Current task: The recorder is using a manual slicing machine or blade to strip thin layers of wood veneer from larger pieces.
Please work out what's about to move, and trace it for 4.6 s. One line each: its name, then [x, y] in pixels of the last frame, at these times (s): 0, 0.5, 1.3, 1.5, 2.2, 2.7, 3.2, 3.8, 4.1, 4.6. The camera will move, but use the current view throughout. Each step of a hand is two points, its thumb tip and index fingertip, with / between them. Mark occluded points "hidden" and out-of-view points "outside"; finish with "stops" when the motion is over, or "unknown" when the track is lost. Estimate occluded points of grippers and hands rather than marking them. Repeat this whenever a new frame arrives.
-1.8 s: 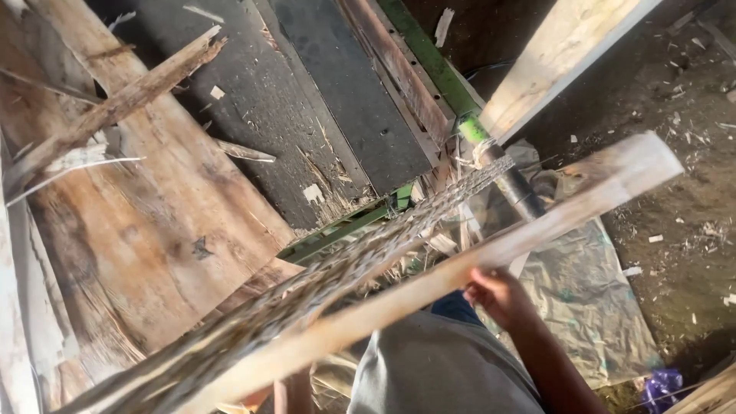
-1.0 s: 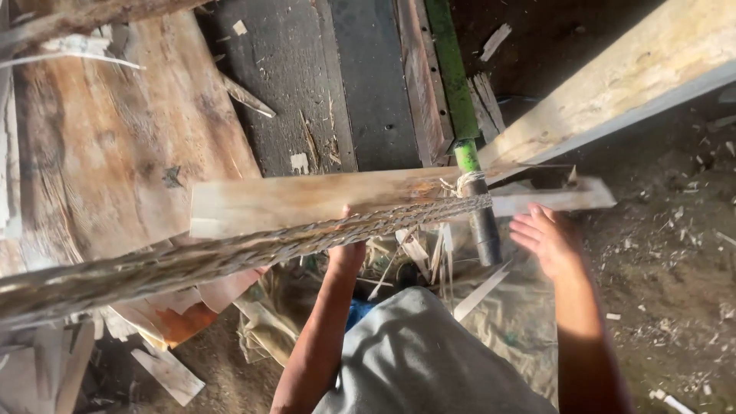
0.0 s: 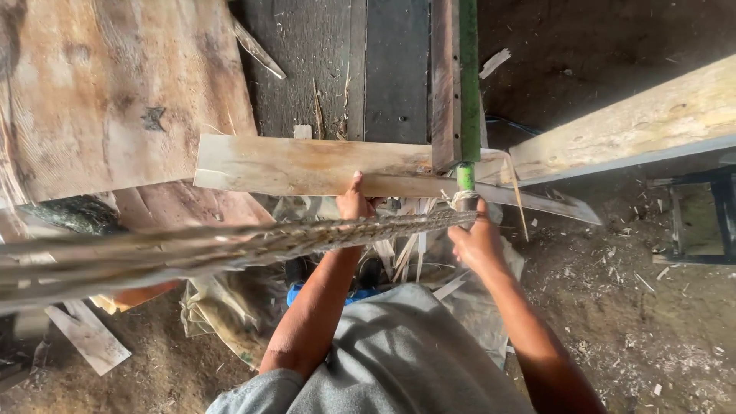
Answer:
long narrow veneer strip: [385, 170] [377, 161] [380, 155] [373, 151] [360, 169] [352, 225] [307, 229] [306, 265] [292, 204] [274, 191]
green cutter blade lever with handle: [466, 121] [454, 115] [465, 116] [473, 109] [484, 114] [473, 130] stops
small pointed veneer offcut: hidden hidden hidden hidden hidden hidden hidden [347, 128] [313, 107] [372, 160]
left hand: [356, 172]/[359, 174] [361, 166]/[358, 166] [364, 161]/[359, 159] [345, 161]/[352, 152] [316, 187]/[324, 186] [239, 184]/[256, 176] [268, 212]/[273, 207] [245, 210]/[266, 205] [250, 207]/[271, 209] [256, 197]/[276, 209]
right hand: [454, 229]/[467, 203] [439, 218]/[454, 201] [447, 223]/[458, 208] [454, 224]/[465, 205] [459, 230]/[474, 199] [441, 254]/[447, 241] [354, 231]/[359, 230] [368, 225]/[363, 227] [360, 228]/[357, 229] [379, 230]/[368, 215]

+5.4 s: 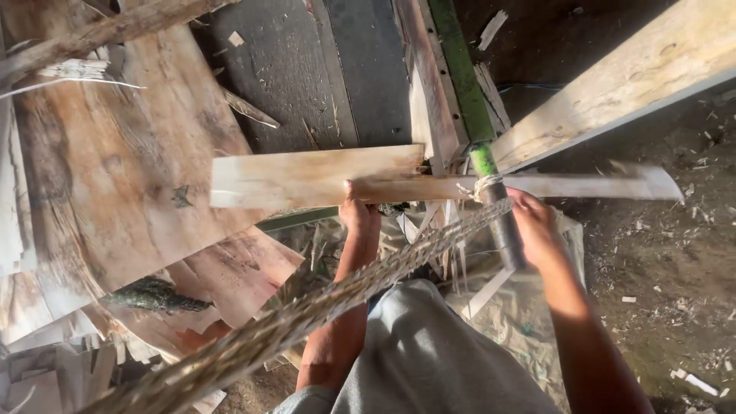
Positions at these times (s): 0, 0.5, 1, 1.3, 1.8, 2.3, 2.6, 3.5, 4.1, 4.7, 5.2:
long narrow veneer strip: [420, 186] [390, 173] [402, 171] [391, 192] [386, 214] [400, 227] [419, 227] [400, 166] [400, 166] [382, 173] [321, 265]
green cutter blade lever with handle: [467, 103] [469, 101] [494, 82] [454, 113] [507, 97] [507, 97] [507, 97] [488, 92] [483, 90] [484, 94] [517, 135]
left hand: [344, 181]/[351, 182] [358, 173]/[358, 179] [360, 175]/[361, 179] [366, 188]/[360, 186] [352, 208]/[350, 200] [357, 206]/[354, 201] [368, 208]/[367, 203] [359, 168]/[361, 170] [363, 174]/[366, 180] [351, 195]/[342, 193] [231, 251]/[232, 241]
right hand: [511, 201]/[502, 192] [478, 225]/[487, 187] [506, 215]/[512, 163] [460, 218]/[471, 190] [511, 210]/[508, 183] [444, 228]/[452, 230] [449, 217]/[450, 213] [488, 219]/[500, 183] [494, 215]/[503, 192] [492, 198]/[488, 190] [522, 256]/[530, 229]

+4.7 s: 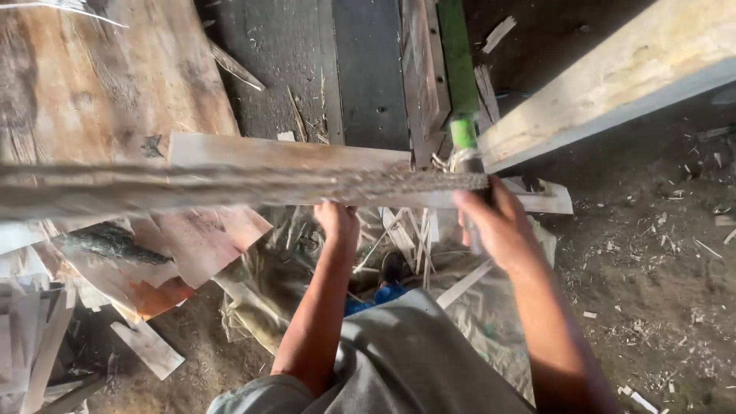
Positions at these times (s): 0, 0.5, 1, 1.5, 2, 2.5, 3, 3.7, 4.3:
long narrow veneer strip: [368, 170] [294, 256] [238, 279] [231, 229] [199, 225] outside hidden hidden hidden
green cutter blade lever with handle: [459, 92] [489, 137] stops
left hand: [334, 189]/[327, 186] [199, 233]/[204, 224] [85, 229]/[102, 215] [237, 239]/[241, 231] [227, 247]/[200, 228] outside outside [86, 302]/[53, 296] outside/[2, 289]
right hand: [464, 201]/[464, 194] [504, 266]/[514, 239] [448, 304]/[449, 283] [386, 295]/[389, 269] unknown

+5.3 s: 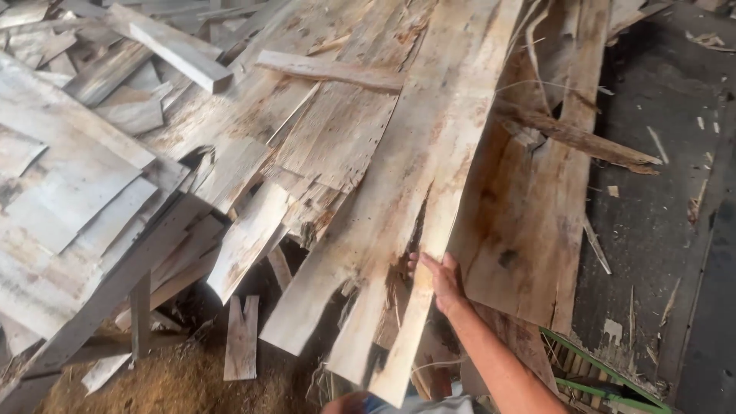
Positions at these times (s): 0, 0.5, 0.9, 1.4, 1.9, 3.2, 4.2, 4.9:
wide veneer sheet with split end: [431, 155] [471, 154] [608, 224] outside [711, 298] outside [729, 271] [724, 293]
right hand: [422, 256]/[426, 252] [484, 256]/[480, 249] [618, 327]/[605, 313] outside outside outside outside outside

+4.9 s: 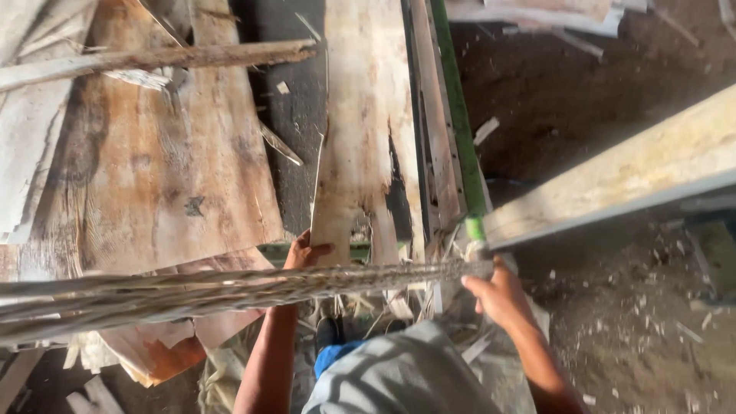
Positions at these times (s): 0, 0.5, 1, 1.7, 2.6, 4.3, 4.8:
green cutter blade lever with handle: [458, 132] [475, 168] stops
wide veneer sheet with split end: [362, 132] [359, 169] [361, 178] [357, 166] [376, 166] hidden hidden
pale tapered veneer strip: hidden hidden hidden hidden hidden [451, 170] [444, 155]
left hand: [330, 246]/[330, 229] [304, 287]/[306, 281] [309, 289]/[308, 283] [299, 299]/[304, 291] [306, 313]/[309, 310] unknown
right hand: [466, 279]/[479, 268] [444, 295]/[441, 284] [415, 316]/[417, 327] [400, 333]/[402, 336] [387, 303]/[388, 304] [418, 242]/[427, 239] [419, 233]/[418, 242]

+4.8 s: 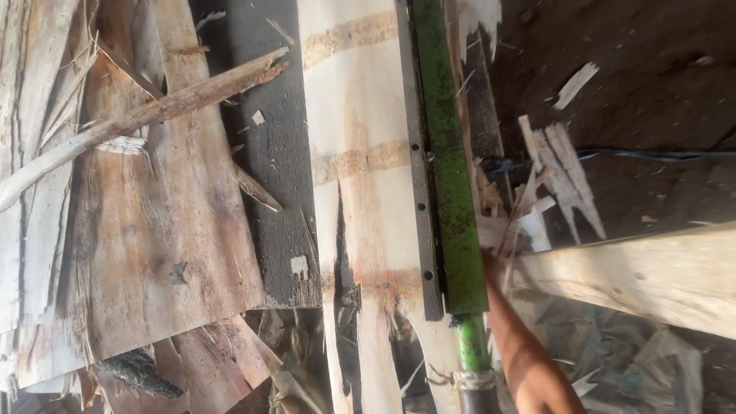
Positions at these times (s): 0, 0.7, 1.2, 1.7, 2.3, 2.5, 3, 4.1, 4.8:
green cutter blade lever with handle: [452, 184] [452, 184] [452, 184] [452, 184] [426, 125] [420, 143] [415, 127] [431, 150] [452, 134]
wide veneer sheet with split end: hidden [283, 232] [283, 232] [343, 172] [315, 209] [306, 209] [253, 213] [279, 204] [306, 165]
pale tapered veneer strip: [477, 173] hidden [30, 289] [48, 297] stops
right hand: [476, 250]/[477, 258] [489, 409]/[489, 393] outside unknown

